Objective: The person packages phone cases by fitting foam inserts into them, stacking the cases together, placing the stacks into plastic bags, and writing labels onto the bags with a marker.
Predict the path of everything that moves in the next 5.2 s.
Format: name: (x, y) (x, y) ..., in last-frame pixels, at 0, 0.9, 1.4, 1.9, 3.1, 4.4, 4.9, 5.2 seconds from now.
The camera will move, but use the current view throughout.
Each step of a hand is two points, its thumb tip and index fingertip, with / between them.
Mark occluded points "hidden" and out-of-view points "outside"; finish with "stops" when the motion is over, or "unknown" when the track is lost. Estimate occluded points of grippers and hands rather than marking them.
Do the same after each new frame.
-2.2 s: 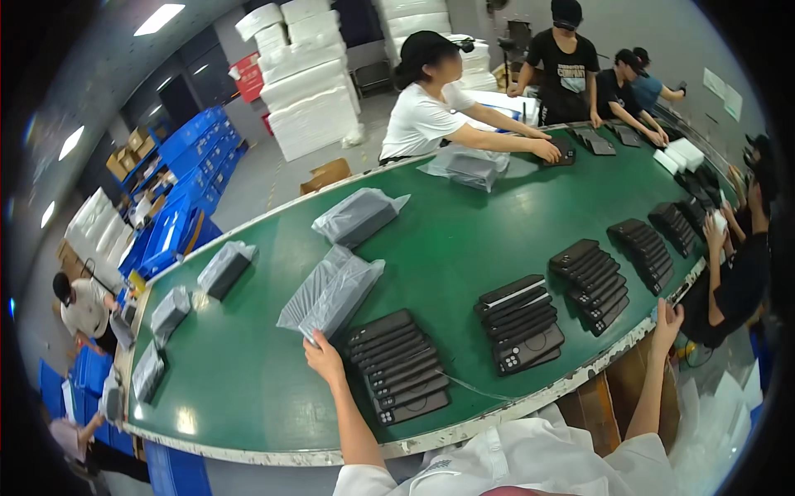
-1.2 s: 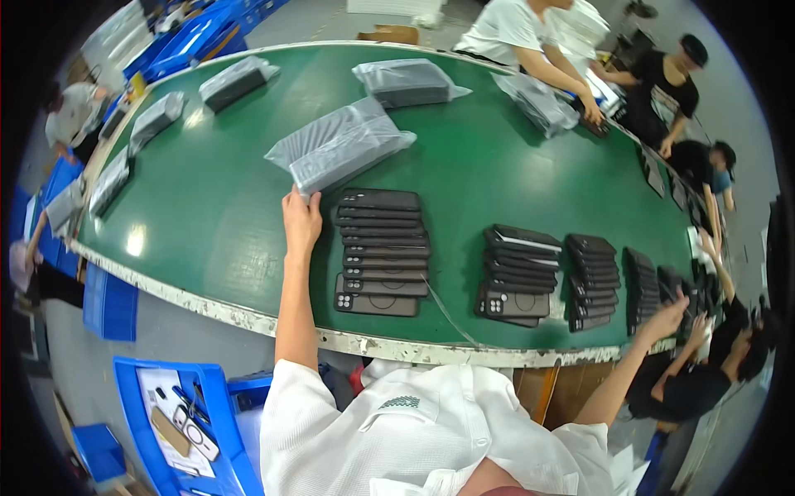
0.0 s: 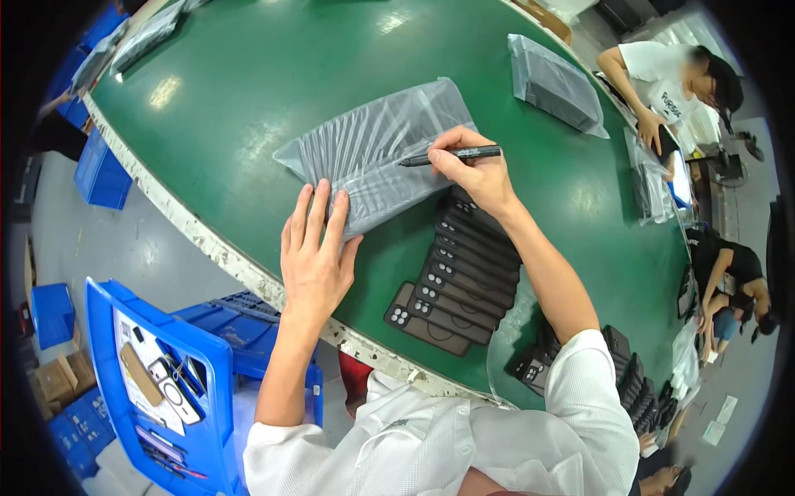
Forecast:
plastic bag of phone cases: (373, 155) (364, 148) (357, 145) (350, 144) (343, 140) (225, 18) stops
black marker: (452, 155) (440, 150) (441, 139) (446, 127) (472, 117) (605, 444) hidden hidden
clear plastic bag: hidden hidden hidden hidden hidden hidden (278, 454) (271, 429)
left hand: (348, 238)/(344, 193) (335, 231)/(328, 184) (328, 227)/(319, 182) (322, 224)/(311, 177) (318, 221)/(296, 175) (249, 168)/(233, 147) (185, 413)/(183, 402) (253, 427)/(247, 424)
right hand: (431, 155)/(432, 155) (416, 145)/(424, 151) (422, 136)/(427, 145) (426, 120)/(428, 128) (452, 105)/(454, 119) (609, 436)/(603, 444) (506, 382)/(521, 372) (457, 412)/(462, 403)

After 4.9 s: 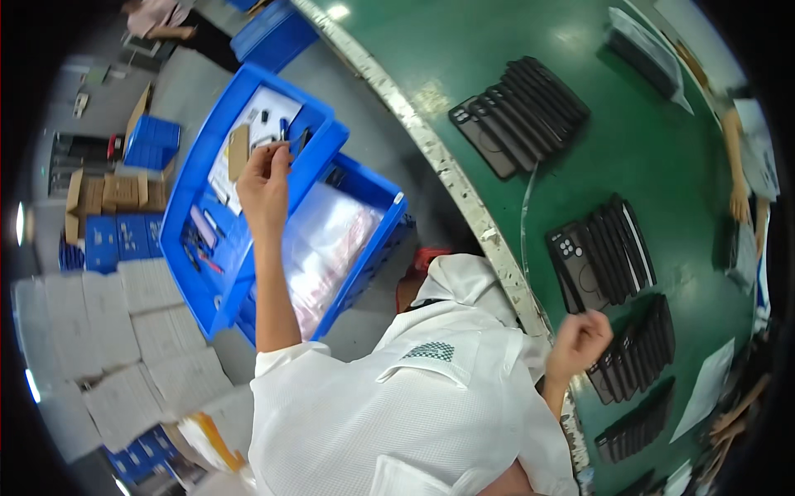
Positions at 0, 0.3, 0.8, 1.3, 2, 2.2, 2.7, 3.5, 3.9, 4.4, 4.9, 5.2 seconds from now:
stack of black phone cases: (519, 117) (519, 117) (521, 98) (604, 76) (536, 129) (490, 149) (507, 157) (561, 94) (550, 60) stops
stack of black phone cases: (600, 254) (600, 254) (600, 254) (600, 254) (600, 254) (600, 254) (600, 254) (600, 254) (600, 213) (617, 218) (587, 178) (519, 127)
clear plastic bag: (325, 248) (329, 248) (345, 247) (469, 146) (459, 110) (406, 89) (478, 103) (523, 95) (535, 99) (535, 99) (529, 87) (515, 67)
left hand: (283, 150)/(287, 146) (312, 243)/(308, 241) (323, 191)/(327, 194) (519, 95)/(518, 88) (460, 104)/(463, 103) (460, 106)/(461, 103) (454, 125)/(458, 122) (486, 146)/(463, 127) (545, 220)/(538, 218) (581, 181)/(587, 164) (485, 115)/(492, 105) (468, 104)/(471, 97)
right hand: (571, 319)/(590, 312) (520, 299)/(534, 280) (491, 142)/(501, 67) (598, 83)/(636, 62) (540, 181)/(551, 103) (503, 204)/(500, 124) (509, 194)/(519, 126) (540, 98)/(583, 80) (622, 201)/(632, 208) (619, 234)/(606, 182) (581, 234)/(586, 154) (486, 139)/(536, 106)

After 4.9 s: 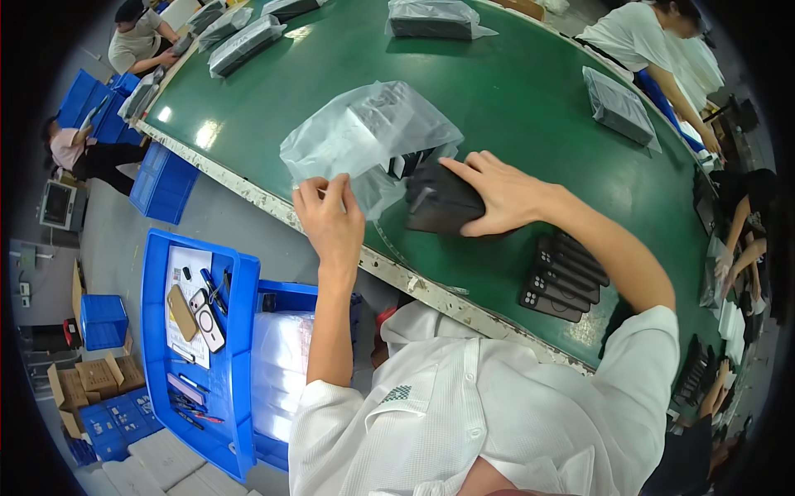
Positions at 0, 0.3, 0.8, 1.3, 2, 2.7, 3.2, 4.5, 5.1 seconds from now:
stack of black phone cases: (388, 124) (388, 124) (388, 124) (388, 124) (388, 124) (343, 115) (427, 100) (452, 93) (452, 93)
stack of black phone cases: (442, 196) (369, 189) (381, 175) (365, 169) (320, 157) (308, 170) (370, 129) (391, 109) (391, 109)
clear plastic bag: (366, 143) (347, 133) (340, 136) (338, 131) (316, 135) (318, 151) (396, 126) (445, 124) (431, 129)
left hand: (344, 190)/(344, 179) (326, 190)/(325, 183) (343, 196)/(340, 186) (331, 203)/(332, 197) (315, 221)/(312, 214) (306, 223)/(287, 218) (351, 185)/(341, 178) (403, 190)/(388, 182) (389, 188)/(378, 181)
right hand: (477, 233)/(443, 166) (356, 208)/(385, 150) (357, 210)/(369, 150) (355, 197)/(384, 145) (296, 182)/(336, 130) (386, 122)/(388, 101) (483, 123)/(479, 117) (433, 179)/(434, 174) (462, 188)/(464, 180)

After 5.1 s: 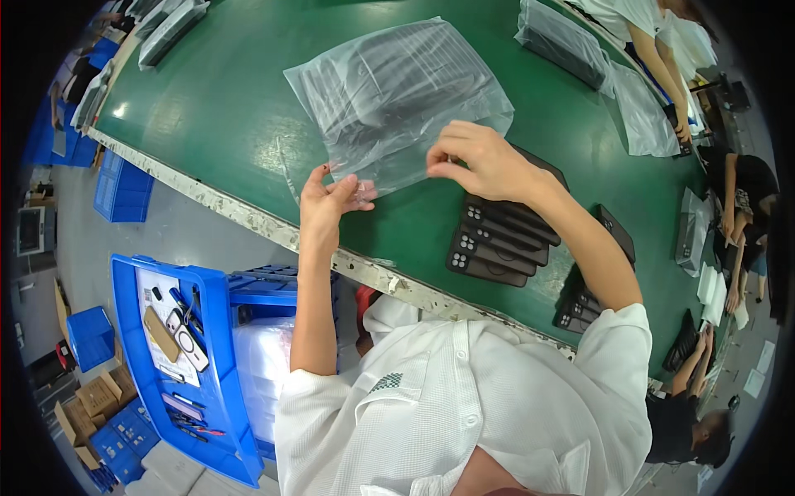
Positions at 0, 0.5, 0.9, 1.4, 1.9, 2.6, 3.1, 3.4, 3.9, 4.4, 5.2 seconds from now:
stack of black phone cases: (429, 68) (429, 68) (429, 68) (429, 68) (429, 68) (406, 55) (394, 53) (383, 53) (379, 50) hidden hidden
stack of black phone cases: (360, 99) (360, 99) (360, 99) (360, 99) (360, 99) (328, 83) (316, 85) (310, 86) (308, 85) hidden hidden
clear plastic bag: (397, 105) (391, 95) (389, 99) (383, 99) (374, 78) (368, 79) (355, 78) (351, 74) (344, 68) (381, 67) (371, 70)
thin adhesive backing strip: hidden (420, 165) (654, 258) hidden hidden hidden (633, 320) stops
left hand: (353, 176)/(340, 164) (353, 172)/(336, 157) (337, 185)/(320, 169) (324, 179)/(345, 149) (314, 150)/(316, 142) (275, 120)/(280, 131) (272, 114)/(274, 123) (277, 114)/(276, 110) (277, 112)/(268, 117) (319, 99)/(303, 106) (333, 123)/(297, 102)
right hand: (436, 176)/(438, 165) (385, 198)/(388, 190) (668, 302)/(675, 299) (534, 98)/(504, 67) (473, 121)/(459, 109) (468, 67)/(467, 79) (442, 51)/(440, 67) (431, 51)/(440, 66) (414, 42)/(422, 50) (610, 193)/(630, 182) (595, 132)/(578, 122)

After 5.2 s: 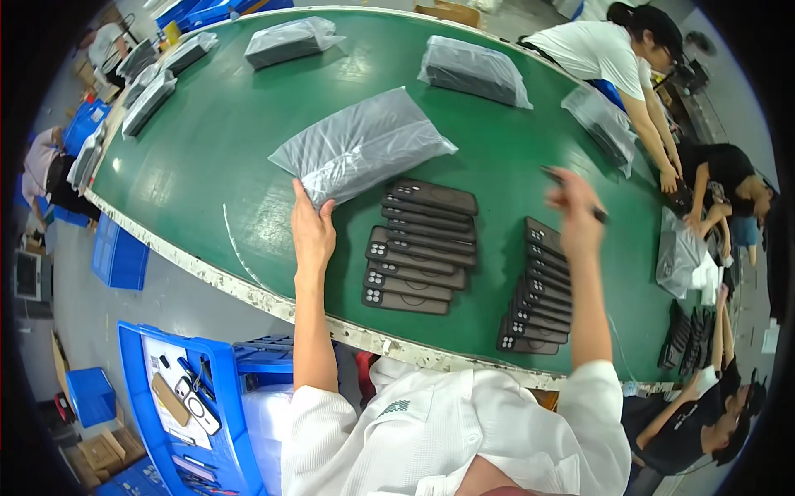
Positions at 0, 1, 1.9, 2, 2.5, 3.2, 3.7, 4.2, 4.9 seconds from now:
black marker: (575, 195) (408, 138) (414, 131) (409, 133) (433, 121) (405, 124) (399, 126) (411, 105) (680, 278)
clear plastic bag: (360, 146) (351, 139) (350, 138) (352, 137) (352, 137) (333, 141) (335, 136) (336, 134) (215, 98)
left hand: (328, 201)/(293, 181) (329, 203)/(293, 179) (322, 200)/(291, 177) (324, 199)/(292, 176) (326, 196)/(288, 172) (346, 225)/(321, 180) (342, 220)/(316, 177) (335, 216)/(310, 175) (297, 189)/(280, 176)
right hand: (571, 180)/(554, 173) (392, 140)/(398, 146) (396, 126)/(402, 134) (391, 129)/(398, 138) (415, 114)/(419, 124) (387, 123)/(389, 128) (377, 132)/(386, 137) (404, 95)/(401, 105) (683, 272)/(680, 258)

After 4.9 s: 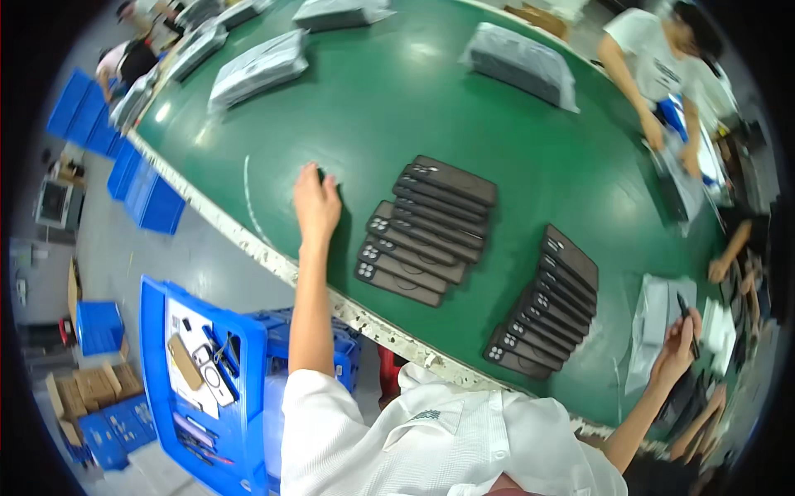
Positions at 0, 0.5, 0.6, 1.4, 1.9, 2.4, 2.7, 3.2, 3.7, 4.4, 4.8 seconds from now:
black marker: (687, 325) (633, 453) (627, 458) hidden hidden hidden hidden hidden hidden hidden hidden
stack of black phone cases: (426, 231) (426, 231) (426, 231) (426, 231) (382, 198) (381, 160) (371, 163) (514, 140) (494, 175) (363, 217) (327, 278)
clear plastic bag: hidden hidden hidden hidden (293, 412) (293, 412) (297, 405) (334, 242) (317, 204) (290, 234) (296, 229)
left hand: (330, 178)/(313, 163) (291, 169)/(281, 157) (290, 172)/(282, 160) (265, 202)/(261, 193) (364, 243)/(346, 219) (311, 338)/(305, 323) (294, 424)/(290, 424) (413, 205)/(405, 197) (346, 228)/(343, 227) (324, 242)/(328, 244) (258, 246)/(264, 245)
right hand: (690, 320)/(691, 305) (642, 445)/(636, 443) (637, 447)/(631, 448) (646, 412)/(647, 415) (503, 196)/(518, 171) (383, 180)/(382, 114) (376, 176)/(376, 115) (528, 178)/(543, 119) (517, 199)/(498, 173) (381, 216)/(361, 216) (339, 278)/(322, 242)

